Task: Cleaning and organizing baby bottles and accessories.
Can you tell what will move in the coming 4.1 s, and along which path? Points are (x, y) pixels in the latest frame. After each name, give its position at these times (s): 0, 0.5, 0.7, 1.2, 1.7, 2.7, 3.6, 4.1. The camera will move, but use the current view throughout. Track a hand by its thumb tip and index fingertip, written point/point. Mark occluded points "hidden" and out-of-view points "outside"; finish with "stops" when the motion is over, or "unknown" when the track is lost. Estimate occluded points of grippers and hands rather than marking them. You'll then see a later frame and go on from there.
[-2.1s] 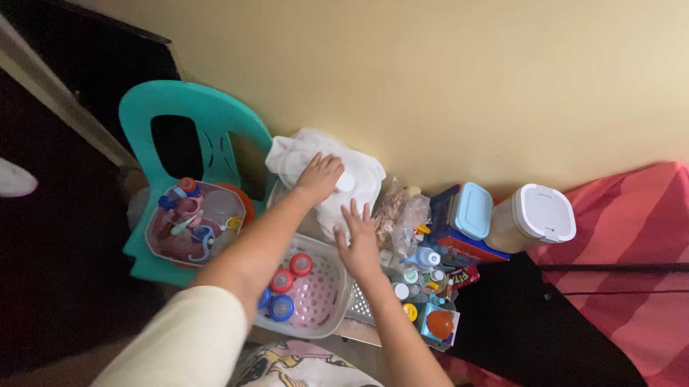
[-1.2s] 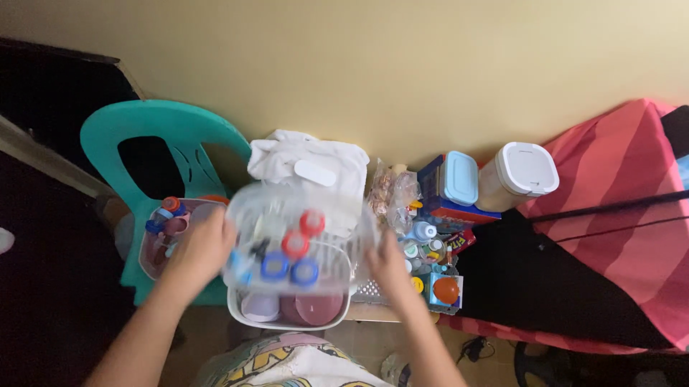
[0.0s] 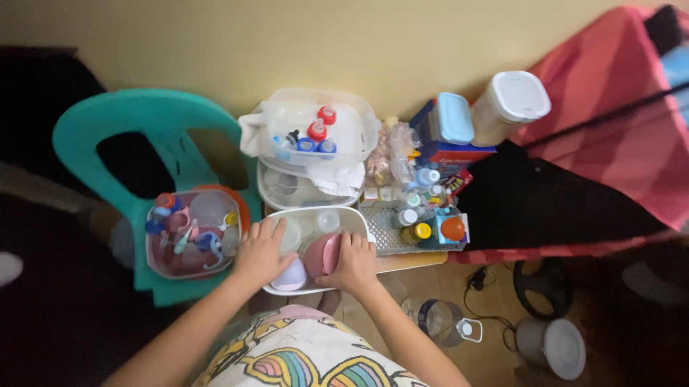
pink bowl: (324, 257) (345, 258) (346, 256) (378, 245) (397, 234) (587, 64) (550, 82) (550, 82)
translucent plastic cup: (284, 233) (288, 241) (288, 241) (302, 218) (404, 239) (584, 58) (551, 78) (551, 78)
left hand: (293, 258)/(282, 218) (288, 261)/(291, 219) (277, 265)/(299, 226) (301, 236)/(286, 180) (404, 269)/(403, 197) (567, 94)/(553, 24) (364, 196)/(354, 186) (284, 234)/(279, 222)
right hand: (321, 282)/(346, 234) (342, 282)/(369, 231) (341, 283)/(366, 229) (428, 247)/(384, 220) (429, 229)/(389, 211) (553, 139)/(521, 122) (418, 186)/(413, 184) (338, 269)/(342, 235)

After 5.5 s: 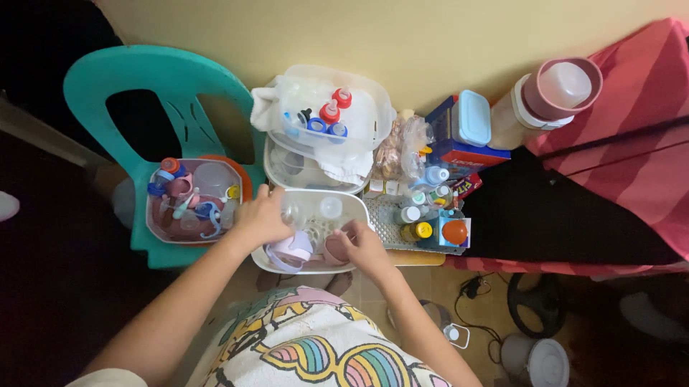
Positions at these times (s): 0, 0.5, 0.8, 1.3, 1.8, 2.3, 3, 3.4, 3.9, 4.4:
clear sippy cup body: (291, 213) (326, 213) (377, 206) (391, 204) (381, 203) (349, 217) (338, 223) (302, 227) (289, 233) hidden
lavender handle ring: (285, 259) hidden hidden hidden (276, 244) (317, 204) (342, 222) (306, 225) (295, 232) hidden
lavender domed sippy cup lid: (293, 247) (293, 247) (293, 247) (272, 231) (283, 234) hidden hidden hidden hidden hidden
left hand: (291, 231)/(282, 189) (329, 237)/(313, 187) (304, 254)/(298, 251) (280, 259)/(273, 254) (270, 222)/(264, 224) (305, 210)/(315, 215) (315, 239)/(333, 189) (310, 247)/(294, 199) (299, 264)/(292, 213) (404, 272)/(417, 234)
right hand: (336, 233)/(344, 230) (349, 211)/(339, 199) (380, 217)/(375, 198) (396, 221)/(393, 199) (376, 228)/(387, 192) (347, 248)/(356, 197) (331, 249)/(354, 199) (310, 270)/(322, 206) (348, 256)/(354, 235) (418, 257)/(422, 243)

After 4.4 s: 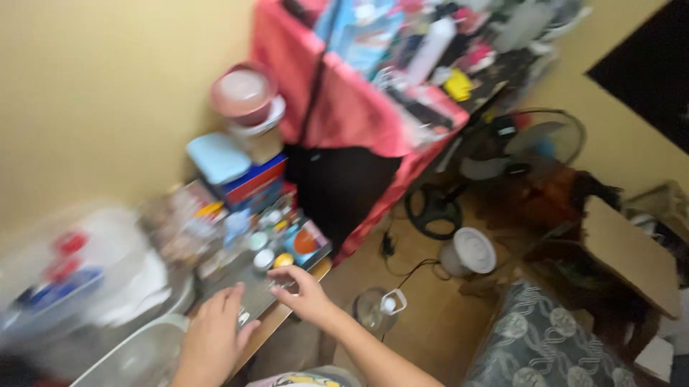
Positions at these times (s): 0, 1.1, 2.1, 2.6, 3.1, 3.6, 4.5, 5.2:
yellow spray bottle: (453, 88) (453, 88) (496, 77) (540, 117) (490, 193) (472, 226) (482, 208) (434, 62)
left hand: (255, 323)/(241, 282) (462, 217)/(467, 184) (493, 188)/(492, 162) (556, 137)/(527, 86) (489, 212)/(513, 171) (479, 244)/(484, 205) (479, 225)/(491, 191) (478, 83)/(484, 63)
right hand: (273, 292)/(270, 275) (428, 217)/(410, 209) (492, 89)/(501, 83) (526, 155)/(518, 135) (516, 178)/(488, 170) (479, 194)/(461, 182) (492, 184)/(467, 175) (470, 90)/(481, 85)

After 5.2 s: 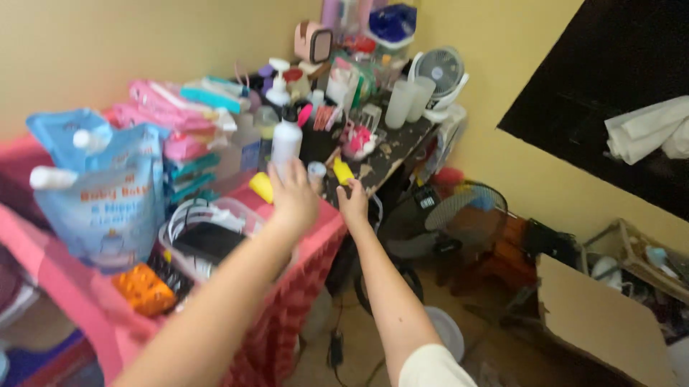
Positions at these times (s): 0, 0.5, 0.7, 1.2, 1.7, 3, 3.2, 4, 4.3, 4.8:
yellow spray bottle: (342, 171) (355, 163) (357, 175) (333, 251) (330, 333) (365, 278) (337, 209) (230, 247) hidden hidden
left hand: (312, 196)/(315, 174) (325, 255)/(321, 221) (348, 238)/(328, 205) (367, 272)/(350, 212) (333, 331)/(354, 304) (343, 290)/(349, 293) (334, 310)/(319, 337) outside outside outside
right hand: (339, 187)/(349, 178) (367, 179)/(376, 177) (383, 212)/(385, 208) (366, 288)/(343, 286) (366, 293)/(345, 283) (384, 239)/(371, 255) (343, 189)/(339, 200) outside outside outside

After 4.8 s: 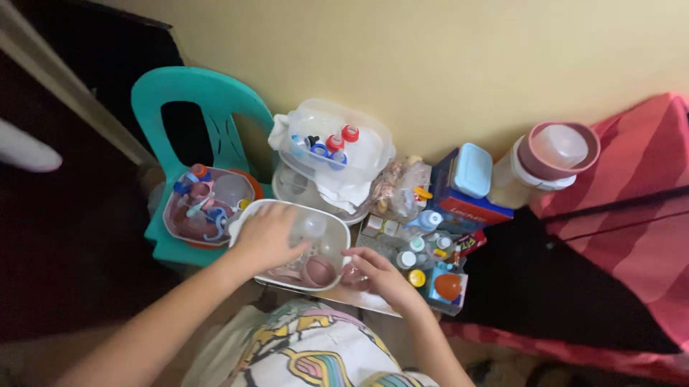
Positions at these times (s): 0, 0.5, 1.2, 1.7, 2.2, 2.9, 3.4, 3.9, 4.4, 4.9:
clear sippy cup body: (283, 234) (276, 230) (339, 224) (373, 249) (367, 249) (372, 251) (371, 251) (367, 254) (365, 252) (337, 239)
lavender handle ring: (282, 232) (277, 228) (340, 222) (374, 248) (368, 248) (374, 250) (372, 250) (368, 253) (365, 252) (338, 237)
lavender domed sippy cup lid: hidden hidden hidden hidden hidden (274, 206) (296, 248) (280, 251) stops
left hand: (306, 245)/(296, 211) (273, 250)/(278, 209) (325, 250)/(337, 185) (278, 233)/(278, 234) (272, 250)/(280, 226) (282, 236)/(278, 205) (318, 269)/(311, 242) (286, 248)/(284, 246) (266, 234)/(269, 230) (320, 220)/(325, 170)
right hand: (355, 259)/(343, 258) (316, 237)/(297, 242) (366, 223)/(342, 217) (402, 255)/(359, 242) (396, 252)/(358, 238) (400, 256)/(361, 240) (401, 256)/(361, 241) (396, 256)/(354, 241) (394, 258)/(361, 244) (367, 238)/(336, 228)

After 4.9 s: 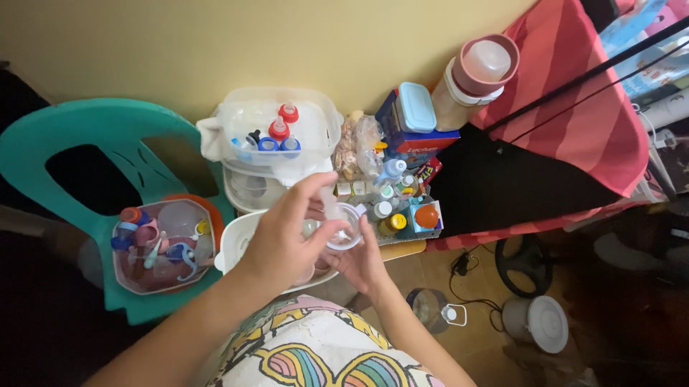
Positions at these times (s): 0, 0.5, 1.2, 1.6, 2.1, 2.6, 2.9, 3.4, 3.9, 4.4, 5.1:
clear sippy cup body: (340, 228) (347, 227) (343, 236) (356, 239) (374, 229) (359, 238) (361, 247) (376, 250) (375, 258) (379, 251) (387, 240)
lavender handle ring: (340, 226) (347, 225) (342, 234) (355, 237) (373, 227) (356, 228) (360, 239) (373, 237) (373, 230) (409, 221) (393, 204)
lavender domed sippy cup lid: (295, 265) (295, 265) (295, 265) (295, 265) (284, 239) (361, 241) (371, 257) (390, 261) (415, 270) (413, 255) (380, 234)
clear silicone straw spout: (333, 211) (347, 228) (342, 241) (355, 239) (374, 229) hidden hidden hidden hidden hidden hidden
left hand: (342, 226)/(328, 176) (336, 228)/(342, 220) (331, 239)/(329, 237) (339, 239)/(332, 237) (274, 238)/(263, 231) (359, 247)/(340, 211) (369, 274)/(355, 219) (383, 277)/(370, 228) (411, 294)/(382, 252) (392, 228)/(391, 221) (401, 250)/(371, 202)
right hand: (368, 216)/(331, 218) (372, 215)/(335, 215) (361, 220)/(329, 230) (371, 225)/(342, 235) (398, 212)/(362, 226) (373, 218)/(343, 227) (382, 227)/(350, 226) (388, 234)/(368, 217) (385, 225)/(351, 243) (425, 223)/(372, 218) (392, 204)/(358, 204)

